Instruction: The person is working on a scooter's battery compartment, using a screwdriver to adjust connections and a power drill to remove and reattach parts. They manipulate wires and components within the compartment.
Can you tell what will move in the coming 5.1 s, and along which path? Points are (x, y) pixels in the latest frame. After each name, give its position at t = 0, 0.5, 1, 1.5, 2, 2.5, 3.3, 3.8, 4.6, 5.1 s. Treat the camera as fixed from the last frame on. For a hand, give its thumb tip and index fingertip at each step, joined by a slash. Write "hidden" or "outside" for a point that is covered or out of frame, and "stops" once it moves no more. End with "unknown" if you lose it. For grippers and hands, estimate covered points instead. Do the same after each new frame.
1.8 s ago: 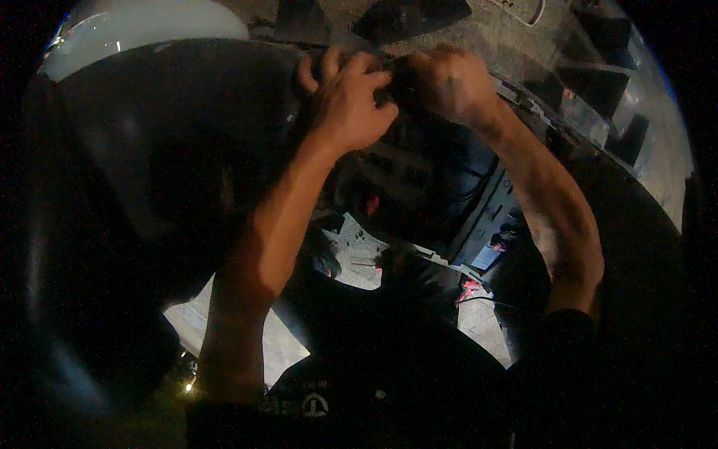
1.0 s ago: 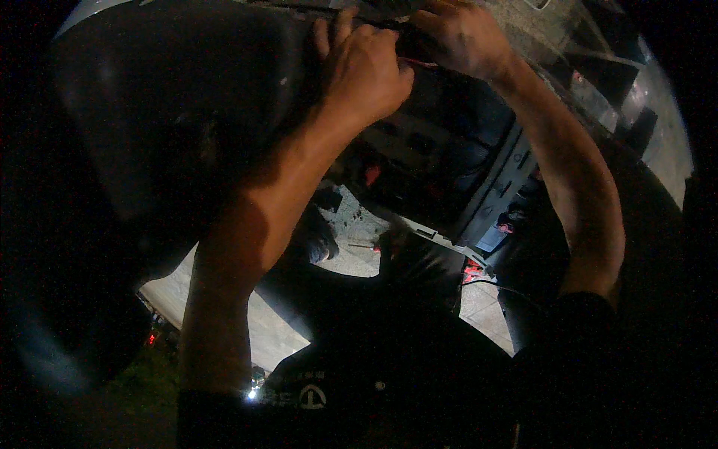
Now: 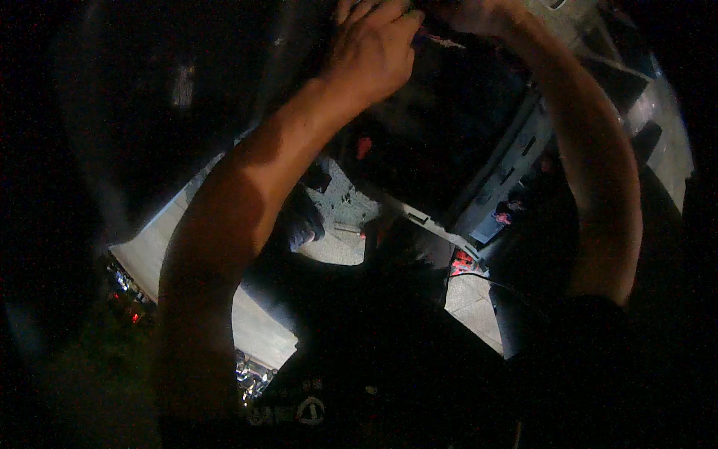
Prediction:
black wiring harness with red wire: (431, 36) (436, 37) (444, 40) (433, 37) (445, 36) (448, 33) (420, 12) (420, 12) (409, 14) (417, 16)
left hand: (408, 41)/(414, 18) (405, 36)/(411, 23) (413, 31)/(415, 29) (414, 40)/(418, 26) (412, 48)/(416, 33) (416, 50)/(423, 34) (381, 38)/(381, 17) (384, 40)/(384, 20) (384, 21)/outside (386, 16)/(395, 9)
right hand: (430, 14)/outside (434, 18)/(430, 2) (427, 5)/outside (435, 12)/(442, 17) (436, 14)/(436, 7) (435, 10)/(435, 2) (476, 2)/(459, 16) outside/(448, 6) (424, 24)/(426, 15) (428, 45)/(428, 23)

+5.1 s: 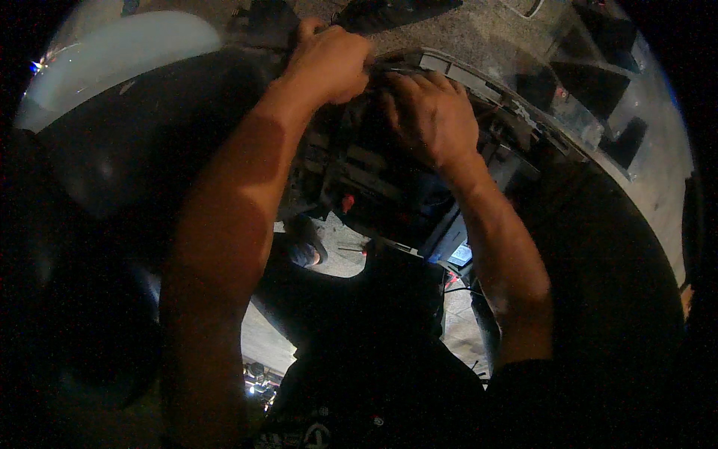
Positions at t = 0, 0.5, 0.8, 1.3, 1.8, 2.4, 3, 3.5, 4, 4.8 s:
black wiring harness with red wire: (378, 74) (378, 74) (374, 69) (378, 73) (378, 79) (389, 85) (380, 74) (380, 69) (380, 68) hidden
left hand: (352, 70)/(360, 59) (358, 71)/(360, 53) (359, 68)/(359, 53) (355, 72)/(353, 49) (360, 74)/(351, 56) (367, 67)/(361, 51) (358, 69)/(355, 60) (358, 69)/(353, 59) (360, 63)/(357, 43) (356, 177)/(351, 156)
right hand: (391, 99)/(391, 74) (395, 88)/(395, 72) (386, 72)/(378, 52) (388, 70)/(381, 52) (392, 67)/(388, 55) (400, 61)/(405, 54) (405, 89)/(404, 67) (387, 82)/(397, 65) (382, 79)/(398, 69) (401, 47)/(410, 37)

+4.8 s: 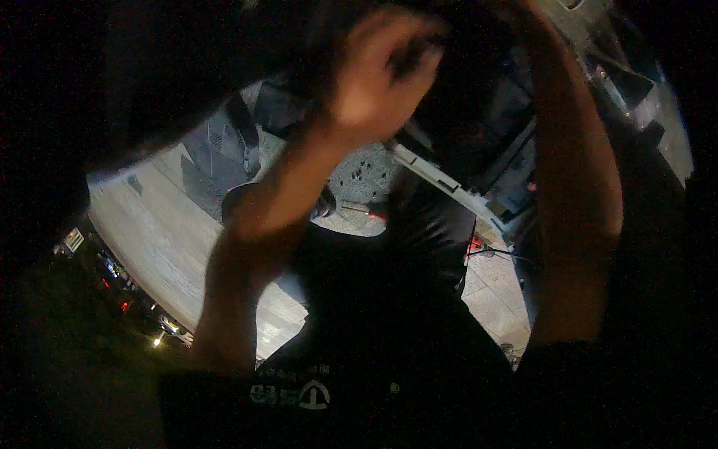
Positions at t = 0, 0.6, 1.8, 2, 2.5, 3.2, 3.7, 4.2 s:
left hand: (436, 56)/(432, 34) (396, 98)/(384, 87) (398, 93)/(389, 81) (394, 92)/(378, 77) (415, 24)/outside outside (428, 5)/outside (426, 4)/outside
right hand: outside outside outside outside outside outside (471, 3)/outside outside

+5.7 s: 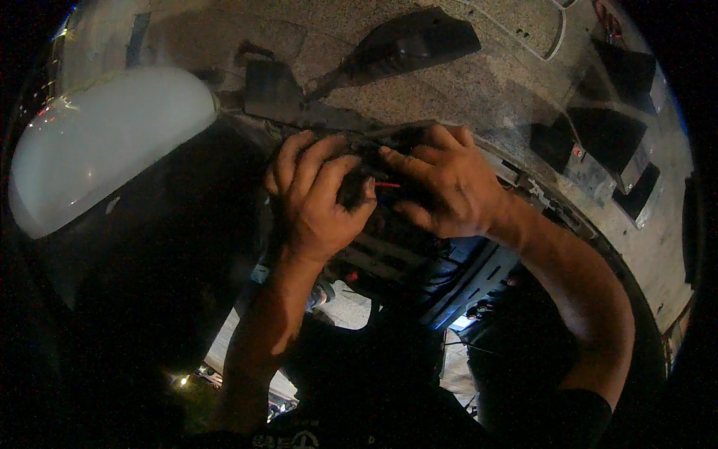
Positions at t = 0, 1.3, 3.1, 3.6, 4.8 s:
black wiring harness with red wire: (378, 177) (374, 187) (376, 154) (378, 169) (403, 164)
left hand: (362, 183)/(350, 161) (365, 198)/(349, 187) (362, 185)/(359, 157) (362, 184)/(364, 152) (375, 175)/(389, 156)
right hand: (409, 210)/(389, 151) (411, 173)/(407, 161) (395, 151)/(397, 143) (396, 151)/(397, 125) (413, 127)/(424, 116)

